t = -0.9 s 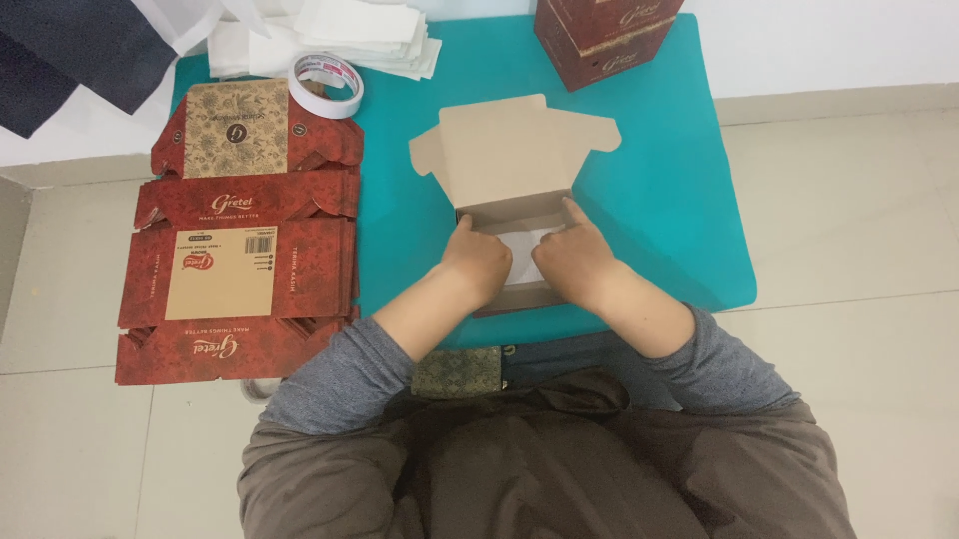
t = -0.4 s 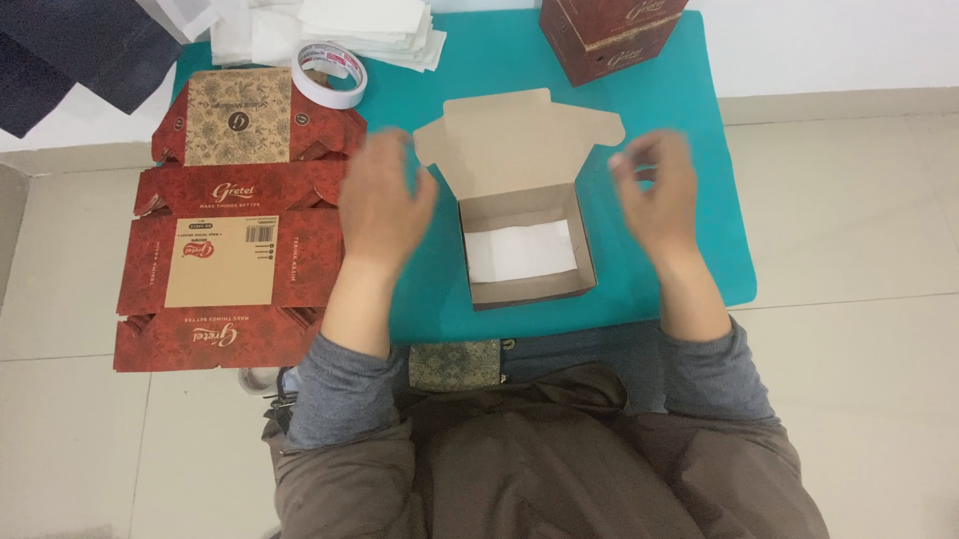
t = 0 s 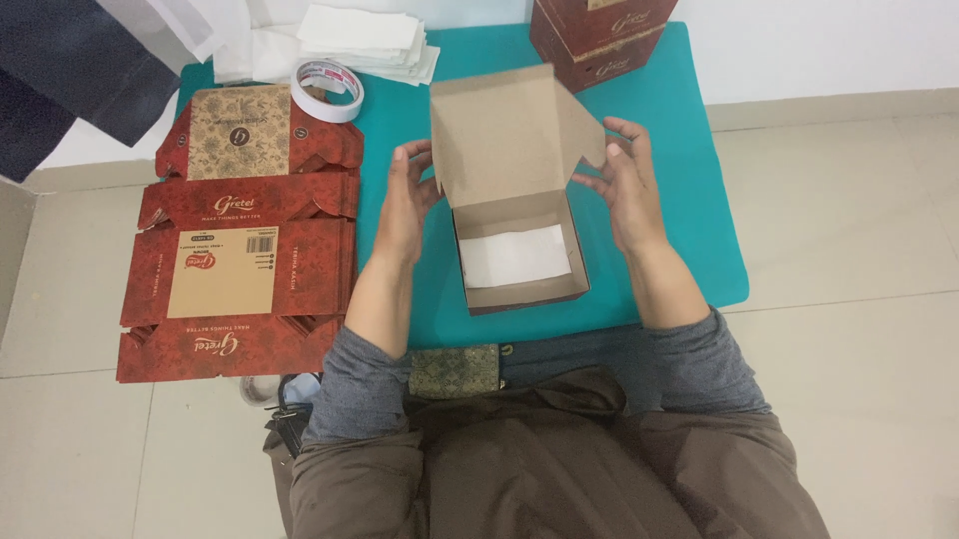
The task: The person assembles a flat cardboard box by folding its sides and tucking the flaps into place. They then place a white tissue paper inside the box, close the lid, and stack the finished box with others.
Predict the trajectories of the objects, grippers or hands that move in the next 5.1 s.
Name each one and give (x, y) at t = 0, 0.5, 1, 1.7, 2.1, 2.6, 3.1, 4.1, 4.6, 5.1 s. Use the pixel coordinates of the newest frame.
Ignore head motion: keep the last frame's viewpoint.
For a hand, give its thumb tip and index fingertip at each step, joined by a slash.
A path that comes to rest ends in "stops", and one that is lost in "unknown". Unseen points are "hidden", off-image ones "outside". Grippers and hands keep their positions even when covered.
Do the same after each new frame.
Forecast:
red cardboard box with patterned tan lid: (515, 225) (526, 254) (526, 257) (528, 258) (528, 256) (528, 257) (523, 253) (522, 253) (667, 19) outside
left hand: (399, 147)/(434, 138) (462, 259)/(452, 233) (468, 279)/(448, 232) (478, 282)/(447, 218) (463, 278)/(466, 233) (465, 308)/(468, 248) (482, 308)/(502, 285) (486, 315)/(456, 268) (572, 114)/(551, 51) outside
right hand: (614, 148)/(607, 124) (594, 240)/(603, 229) (595, 256)/(604, 224) (595, 264)/(601, 207) (597, 259)/(591, 223) (592, 289)/(587, 239) (582, 291)/(566, 270) (572, 297)/(584, 253) (692, 93)/(690, 73) outside

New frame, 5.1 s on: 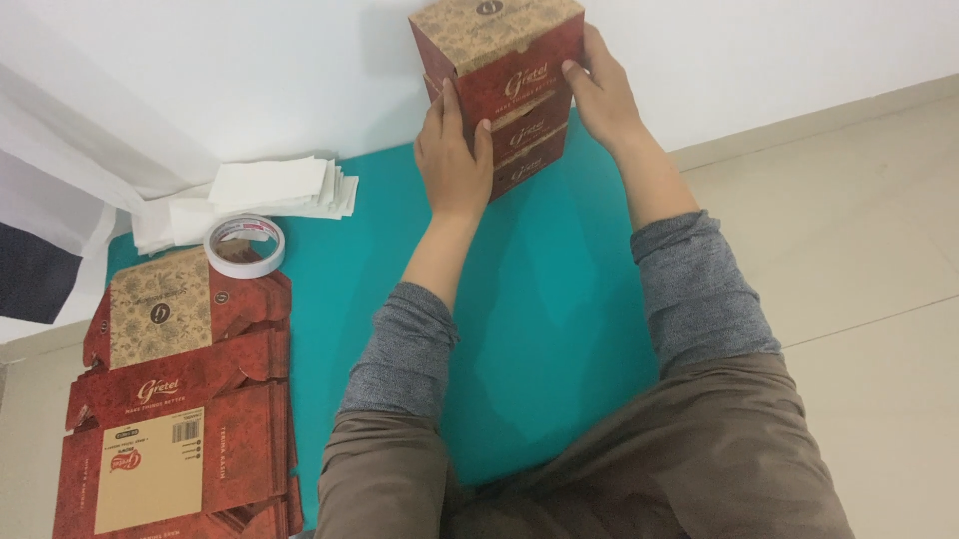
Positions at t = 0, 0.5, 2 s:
red cardboard box with patterned tan lid: (499, 57) (505, 83) (505, 83)
stack of red cardboard boxes: (517, 147) (508, 143) (533, 136)
left hand: (482, 121)/(446, 83) (492, 181)/(445, 153) (286, 495)/(264, 441)
right hand: (571, 61)/(561, 22) (564, 129)/(549, 91) (577, 406)/(552, 385)

